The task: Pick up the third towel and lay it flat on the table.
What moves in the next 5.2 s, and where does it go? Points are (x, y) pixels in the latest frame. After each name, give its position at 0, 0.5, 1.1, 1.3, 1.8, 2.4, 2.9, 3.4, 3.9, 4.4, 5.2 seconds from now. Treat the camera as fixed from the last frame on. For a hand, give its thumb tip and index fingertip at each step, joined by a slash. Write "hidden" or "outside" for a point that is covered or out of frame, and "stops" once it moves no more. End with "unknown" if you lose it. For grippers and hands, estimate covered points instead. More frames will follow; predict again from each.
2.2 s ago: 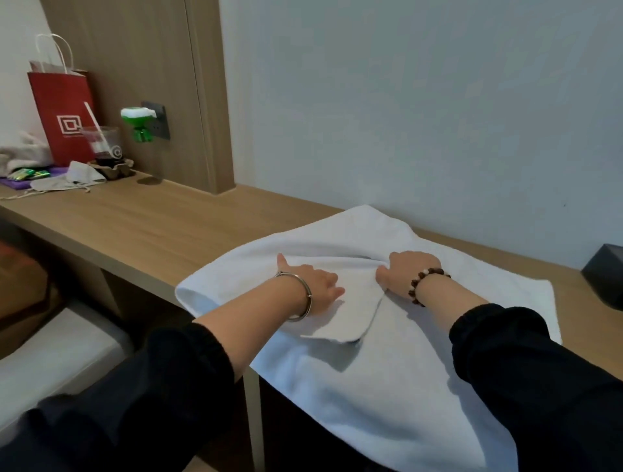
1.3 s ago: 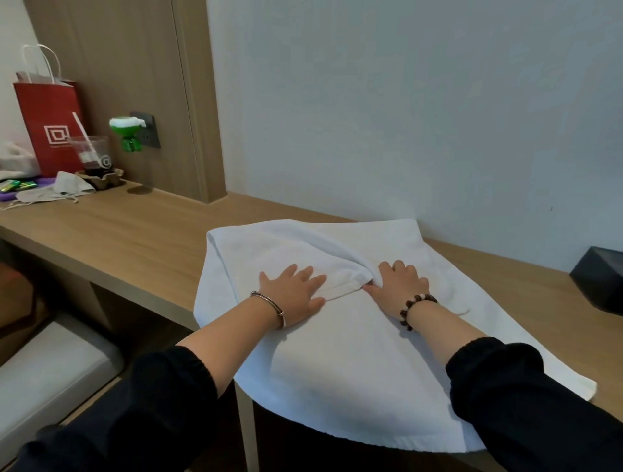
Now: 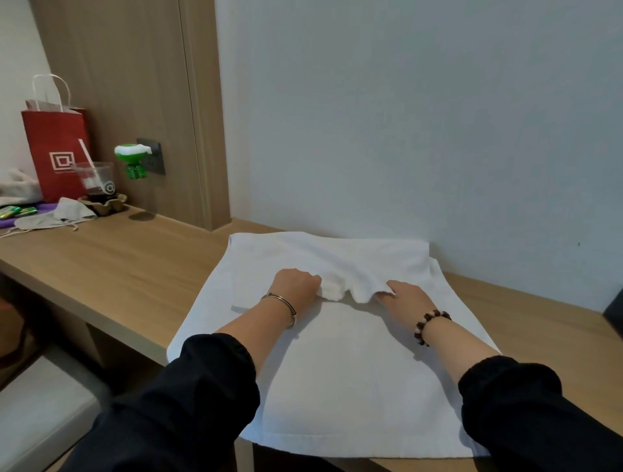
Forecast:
white towel: (341, 321) (339, 339) (341, 330) (333, 300) (327, 296) (328, 300) (330, 299) (324, 305) (321, 298) stops
left hand: (308, 286)/(307, 283) (250, 258)/(269, 247) (285, 357)/(297, 335) (275, 315)/(290, 302) (328, 331)/(334, 306) (327, 329)/(328, 304) (299, 330)/(320, 323) (394, 374)/(395, 347) (386, 359)/(386, 347) (424, 365)/(419, 367) (441, 378)/(429, 378)
right hand: (377, 286)/(388, 304) (430, 272)/(412, 261) (398, 359)/(385, 337) (380, 327)/(373, 308) (399, 336)/(379, 310) (465, 328)/(447, 331) (451, 351)/(437, 352) (470, 357)/(462, 366) (431, 370)/(419, 358) (434, 393)/(430, 383) (432, 387)/(429, 383)

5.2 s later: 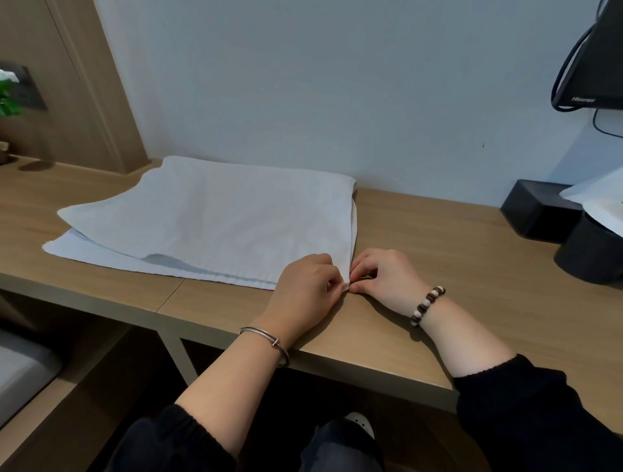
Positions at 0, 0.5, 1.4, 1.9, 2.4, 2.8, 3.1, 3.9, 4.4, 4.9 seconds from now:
white towel: (234, 218) (234, 218) (244, 220) (236, 228) (237, 228) (237, 228) (240, 227) (253, 227) (237, 233) (222, 238)
left hand: (349, 273)/(342, 276) (331, 283)/(340, 279) (236, 277)/(229, 283) (259, 286)/(252, 287) (273, 287)/(265, 282) (290, 288)/(284, 283) (292, 280)/(288, 277) (91, 291)/(92, 276) (86, 291)/(94, 273) (83, 292)/(97, 275)
right hand: (347, 284)/(344, 281) (340, 290)/(335, 276) (364, 262)/(363, 276) (368, 264)/(366, 276) (376, 272)/(370, 279) (337, 282)/(356, 275) (303, 283)/(305, 277) (139, 261)/(142, 244) (123, 268)/(110, 248) (60, 246)/(89, 260)

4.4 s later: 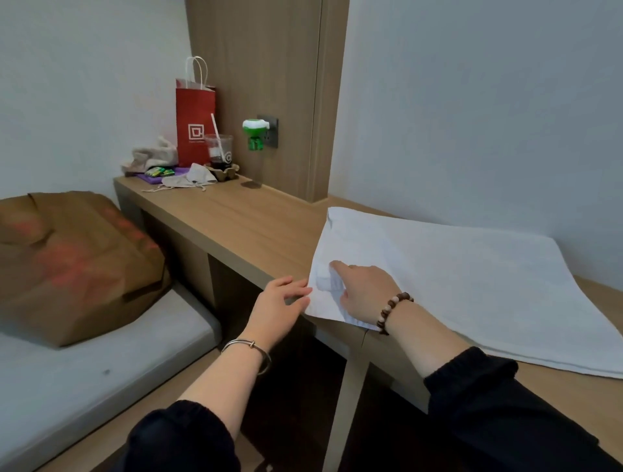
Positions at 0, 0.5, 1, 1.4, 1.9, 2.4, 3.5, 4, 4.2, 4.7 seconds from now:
white towel: (443, 284) (442, 287) (440, 291) (441, 290) (448, 291) (452, 293) (450, 296) (454, 292) (456, 284) (448, 275)
left hand: (305, 295)/(310, 282) (304, 295)/(313, 284) (306, 307)/(309, 310) (295, 308)/(303, 310) (298, 301)/(308, 304) (304, 305)/(305, 306) (320, 310)/(313, 310) (321, 287)/(322, 289) (323, 277)/(318, 284) (337, 272)/(345, 254)
right hand: (340, 286)/(331, 267) (334, 261)/(337, 275) (331, 318)/(321, 307) (337, 342)/(318, 313) (321, 335)/(314, 326) (360, 323)/(355, 318) (372, 334)/(375, 328) (380, 315)/(380, 318) (385, 300)/(383, 303) (376, 294)/(376, 303)

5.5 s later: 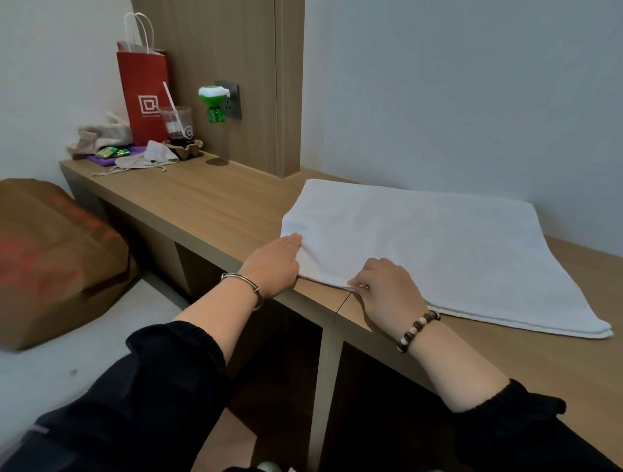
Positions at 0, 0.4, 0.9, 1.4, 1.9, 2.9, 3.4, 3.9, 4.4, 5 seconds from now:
left hand: (292, 255)/(298, 232) (342, 246)/(346, 230) (358, 261)/(364, 239) (353, 261)/(363, 241) (406, 266)/(395, 252) (402, 273)/(392, 248) (437, 277)/(426, 252) (436, 275)/(426, 251) (471, 288)/(459, 261) (427, 273)/(415, 267)
right hand: (353, 276)/(347, 279) (374, 279)/(367, 276) (436, 285)/(422, 289) (441, 305)/(429, 313) (443, 306)/(423, 306) (488, 333)/(485, 338) (496, 311)/(482, 310) (548, 329)/(532, 336) (527, 335)/(515, 333) (492, 375)/(478, 366)

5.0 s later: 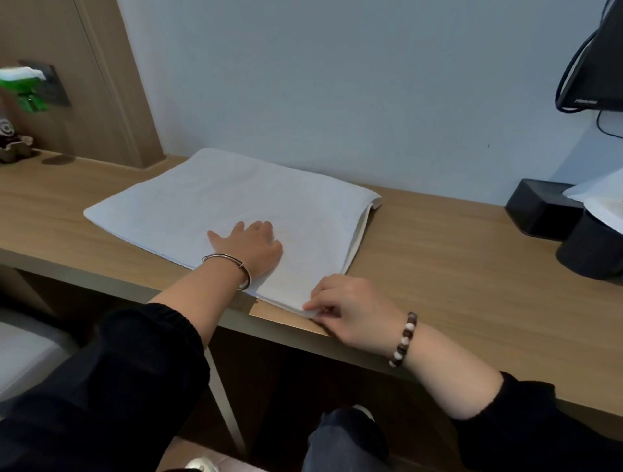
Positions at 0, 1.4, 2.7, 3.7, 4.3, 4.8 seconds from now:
white towel: (251, 220) (236, 225) (257, 228) (277, 271) (277, 271) (298, 274)
left hand: (273, 238)/(269, 235) (285, 253)/(283, 227) (300, 287)/(319, 275) (303, 244)/(297, 225) (308, 249)/(300, 229) (266, 199)/(259, 189)
right hand: (314, 314)/(305, 309) (364, 208)/(377, 221) (340, 223)/(363, 238) (331, 236)/(334, 248) (353, 217)/(356, 204) (375, 201)/(396, 203)

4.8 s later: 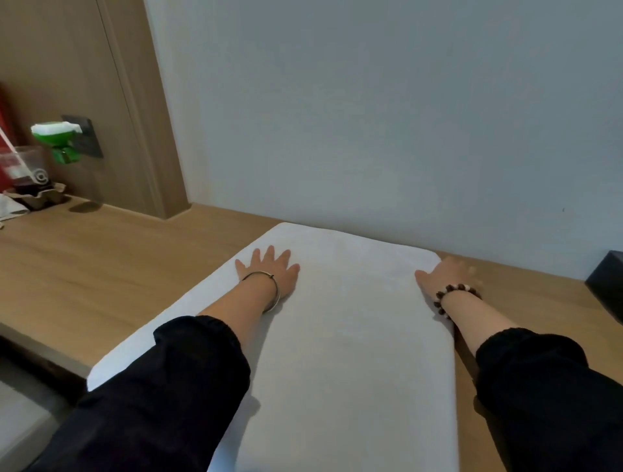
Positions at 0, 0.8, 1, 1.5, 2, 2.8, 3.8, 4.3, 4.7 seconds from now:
white towel: (326, 355) (343, 294) (341, 257) (337, 278) (337, 282) (343, 286) stops
left hand: (292, 263)/(285, 248) (263, 191)/(258, 190) (250, 148)/(247, 143) (218, 257)/(224, 249) (237, 297)/(226, 279) (227, 322)/(228, 301) (229, 321)/(225, 298) (227, 319)/(225, 302) (229, 317)/(230, 312)
right hand: (420, 270)/(445, 272) (432, 197)/(429, 202) (431, 131)/(431, 134) (446, 266)/(447, 258) (448, 298)/(442, 292) (270, 298)/(265, 289) (242, 303)/(239, 296) (247, 308)/(244, 317) (288, 302)/(283, 302)

